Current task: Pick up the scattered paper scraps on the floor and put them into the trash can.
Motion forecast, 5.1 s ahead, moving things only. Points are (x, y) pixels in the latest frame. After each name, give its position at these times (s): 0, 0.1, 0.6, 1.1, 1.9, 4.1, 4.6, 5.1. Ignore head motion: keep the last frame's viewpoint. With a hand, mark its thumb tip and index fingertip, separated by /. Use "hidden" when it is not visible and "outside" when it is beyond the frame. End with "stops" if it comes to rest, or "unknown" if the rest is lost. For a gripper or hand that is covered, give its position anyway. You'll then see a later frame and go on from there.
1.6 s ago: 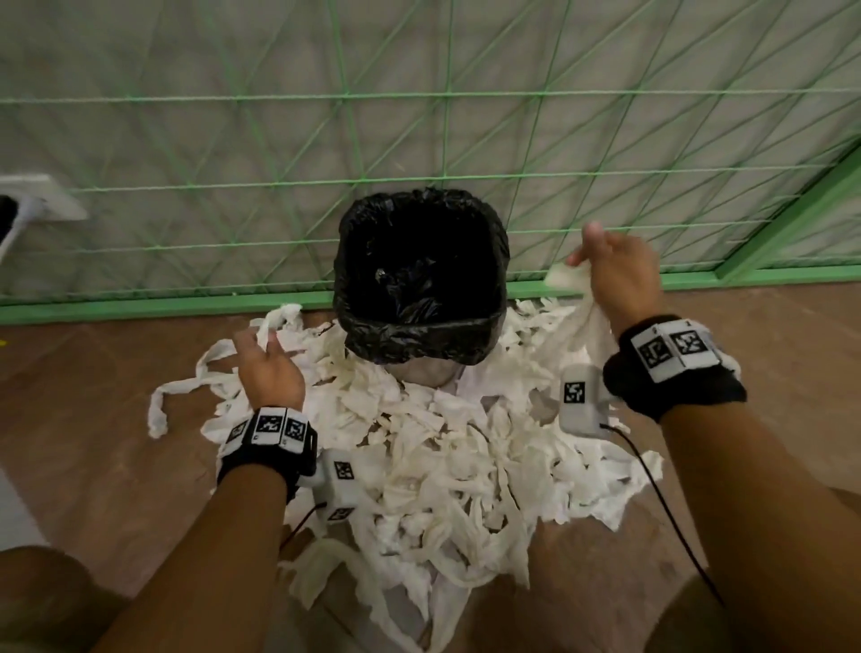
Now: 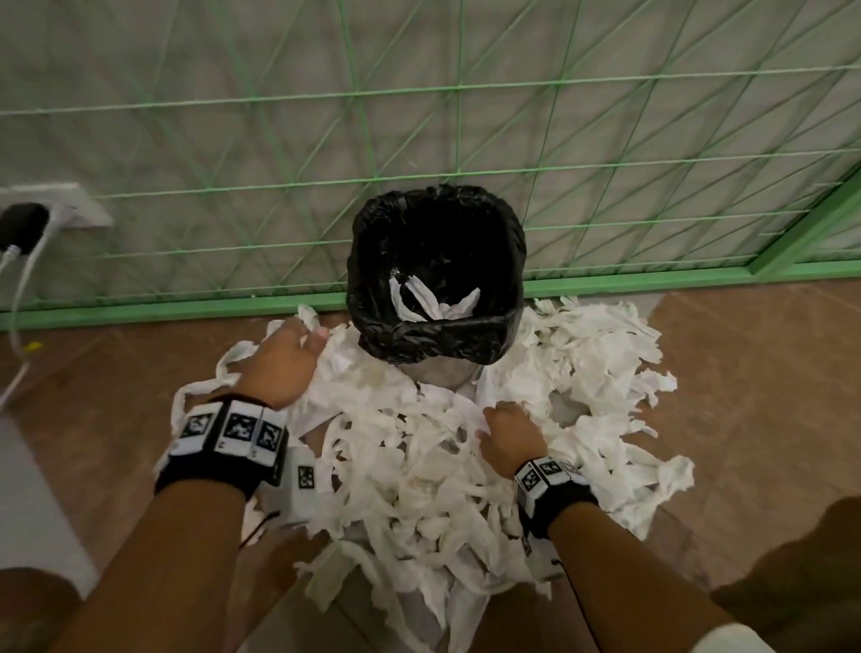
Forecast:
bunch of white paper strips: (323, 361) (312, 347) (374, 308) (435, 269) (420, 293) hidden hidden hidden
wide white paper scrap: hidden hidden (492, 410) (510, 420) (525, 171) (422, 283) hidden hidden
bunch of white paper strips: hidden hidden hidden hidden hidden (625, 72) (426, 257) (433, 283)
crumpled white paper scrap: hidden hidden hidden hidden hidden hidden (429, 423) (405, 419)
left hand: (325, 326)/(311, 338) (312, 296)/(301, 304) unknown
right hand: (476, 430)/(487, 423) (477, 423)/(488, 420) (485, 427)/(486, 424) (520, 439)/(511, 416) (553, 28)/(542, 69) outside (400, 216)/(403, 198) (531, 382)/(531, 377)

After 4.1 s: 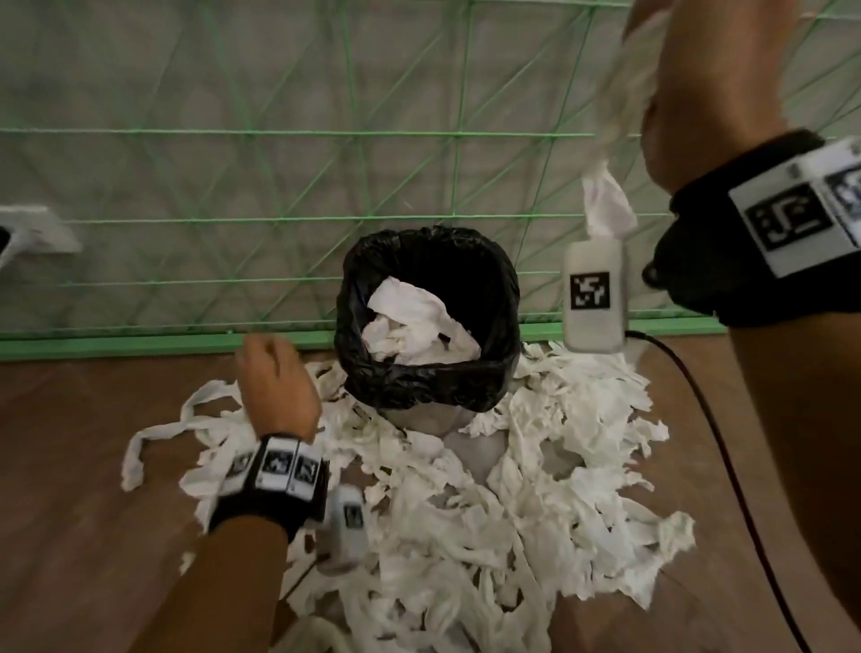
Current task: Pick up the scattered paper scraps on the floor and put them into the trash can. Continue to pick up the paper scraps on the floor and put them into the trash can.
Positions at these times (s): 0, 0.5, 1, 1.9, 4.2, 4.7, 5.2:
bunch of white paper strips: (619, 128) (422, 297) (427, 324) (427, 324) hidden hidden hidden
crumpled white paper scrap: hidden (415, 474) (390, 470) (380, 179) (427, 328) hidden hidden
small white paper scrap: hidden hidden hidden hidden (419, 176) (429, 311) hidden
forked white paper scrap: hidden hidden (552, 408) (552, 408) (557, 417) (623, 312) (438, 167)
left hand: (282, 341)/(289, 348) (407, 524)/(426, 498) (381, 462)/(375, 476) (367, 101)/(373, 120) (411, 145)/(424, 148) (308, 357)/(305, 353) (320, 529)/(321, 526)
right hand: outside (398, 254)/(401, 236) (524, 429)/(523, 424) (557, 434)/(556, 415) (540, 409)/(548, 437) (627, 208)/(610, 253) (439, 58)/(429, 99)

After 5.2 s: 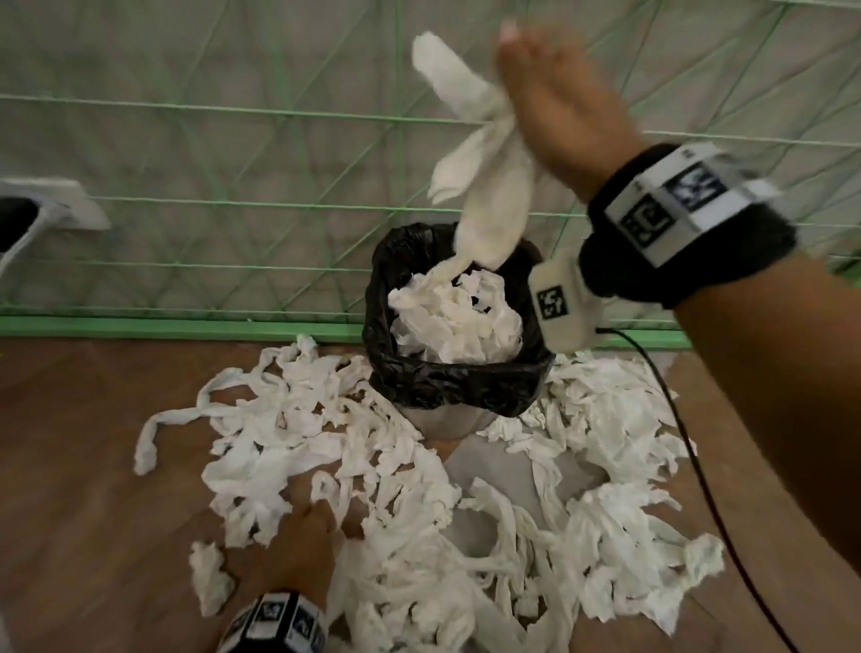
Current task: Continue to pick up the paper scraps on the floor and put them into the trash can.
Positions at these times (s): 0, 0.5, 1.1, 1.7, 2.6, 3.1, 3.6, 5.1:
forked white paper scrap: (487, 155) (447, 285) (447, 285) hidden hidden hidden hidden hidden
bunch of wide white paper strips: (269, 464) (280, 470) (324, 364) (468, 265) (424, 271) (454, 223) (467, 267) hidden
white paper strip: hidden hidden (597, 465) (621, 472) (526, 382) (449, 310) hidden hidden
large white paper wad: (632, 545) (632, 545) (632, 545) (632, 545) (632, 545) (632, 545) (606, 507) hidden
left hand: (333, 527)/(333, 524) (318, 478)/(307, 480) (323, 303)/(305, 302) (471, 230)/(481, 222) (363, 347)/(375, 327) (435, 211)/(437, 204) (453, 269)/(453, 279) unknown
right hand: (503, 34)/(486, 80) (571, 246)/(554, 238) (610, 475)/(611, 468) (630, 472)/(637, 462) unknown

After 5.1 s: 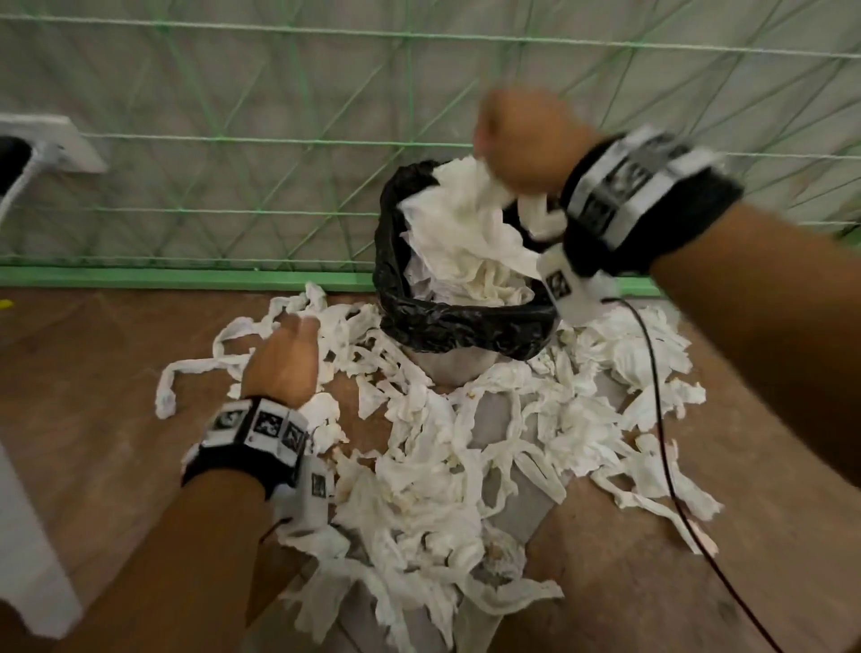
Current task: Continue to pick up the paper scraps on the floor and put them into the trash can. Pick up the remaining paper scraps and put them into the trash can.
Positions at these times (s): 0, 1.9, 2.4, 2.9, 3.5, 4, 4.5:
bunch of white paper strips: (659, 485) hidden (494, 177) (476, 249) hidden hidden hidden
crumpled white paper scrap: hidden (320, 420) (322, 409) (436, 132) (467, 234) (458, 249) hidden
bunch of white paper strips: hidden (533, 456) (533, 456) (533, 456) (543, 451) (562, 409) hidden

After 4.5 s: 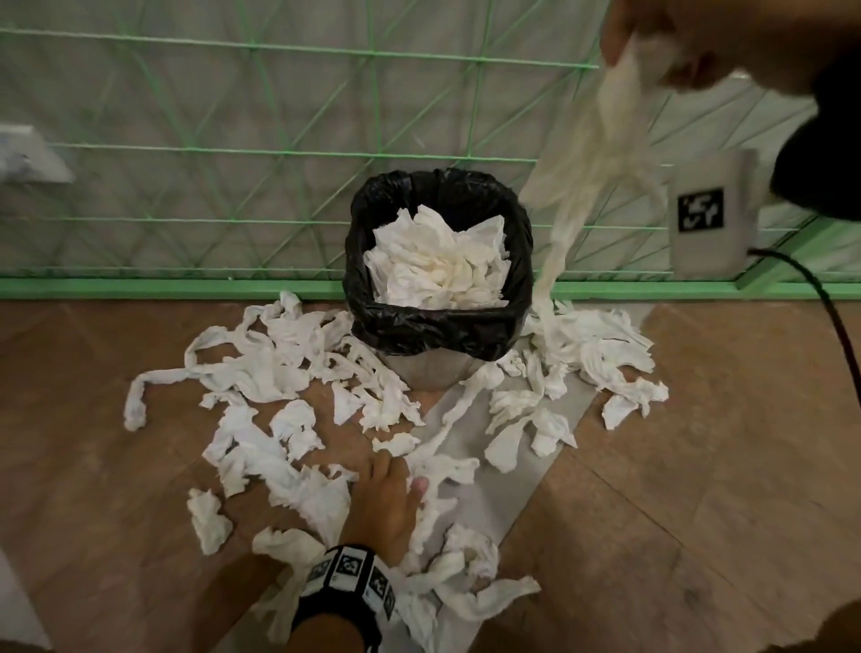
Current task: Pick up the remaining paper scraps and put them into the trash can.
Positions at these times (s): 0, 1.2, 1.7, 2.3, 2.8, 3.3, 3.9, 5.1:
white paper wad: (320, 495) (307, 313) (471, 184) (431, 249) (431, 249) hidden hidden hidden
twisted white paper strip: (487, 595) (487, 595) (487, 595) (493, 546) (579, 226) (433, 245) (444, 253) hidden
crumpled white paper scrap: hidden hidden hidden hidden (300, 418) (300, 418) (300, 418) (423, 248)
small white paper scrap: (509, 444) (509, 444) (509, 444) (509, 444) (509, 444) (509, 444) (499, 446) (487, 146)

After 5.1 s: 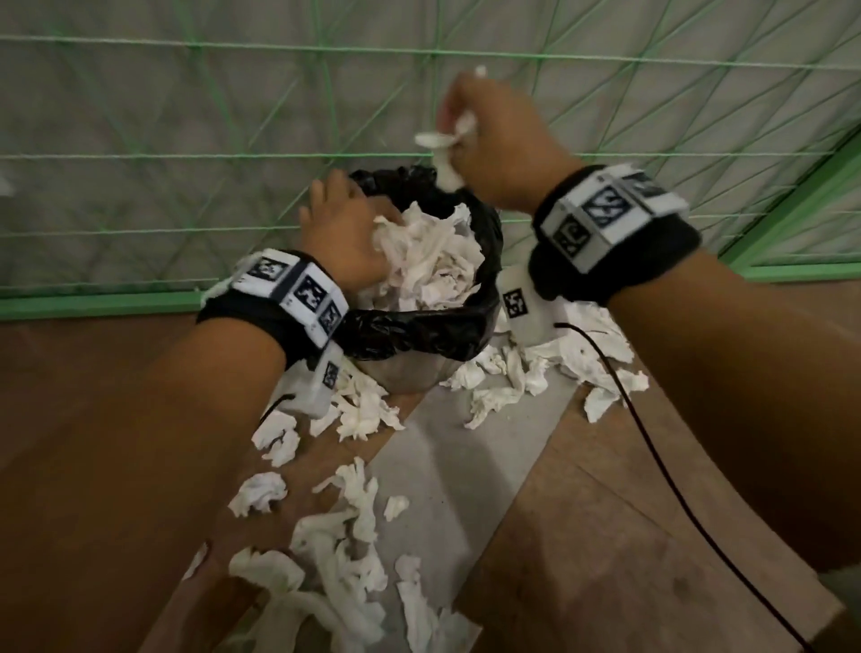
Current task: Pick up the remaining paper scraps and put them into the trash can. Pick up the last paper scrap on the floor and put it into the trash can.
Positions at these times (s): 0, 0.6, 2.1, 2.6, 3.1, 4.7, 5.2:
crumpled white paper scrap: (393, 249) (365, 263) (365, 263) hidden hidden hidden hidden
small white paper scrap: (448, 141) (431, 206) (431, 206) hidden hidden hidden hidden
wide white paper strip: (599, 337) (599, 337) hidden (367, 229) (409, 244) hidden hidden
long white paper strip: (120, 397) (120, 397) hidden hidden (408, 160) (414, 174) hidden
crumpled white paper scrap: hidden hidden hidden hidden (567, 322) hidden (403, 213)
tangled white paper scraps: (361, 401) (361, 401) (361, 401) (361, 401) (361, 401) hidden (283, 356)
left hand: (384, 259)/(398, 218) (291, 441)/(277, 431) unknown
right hand: (461, 144)/(447, 120) (577, 315)/(584, 288) unknown

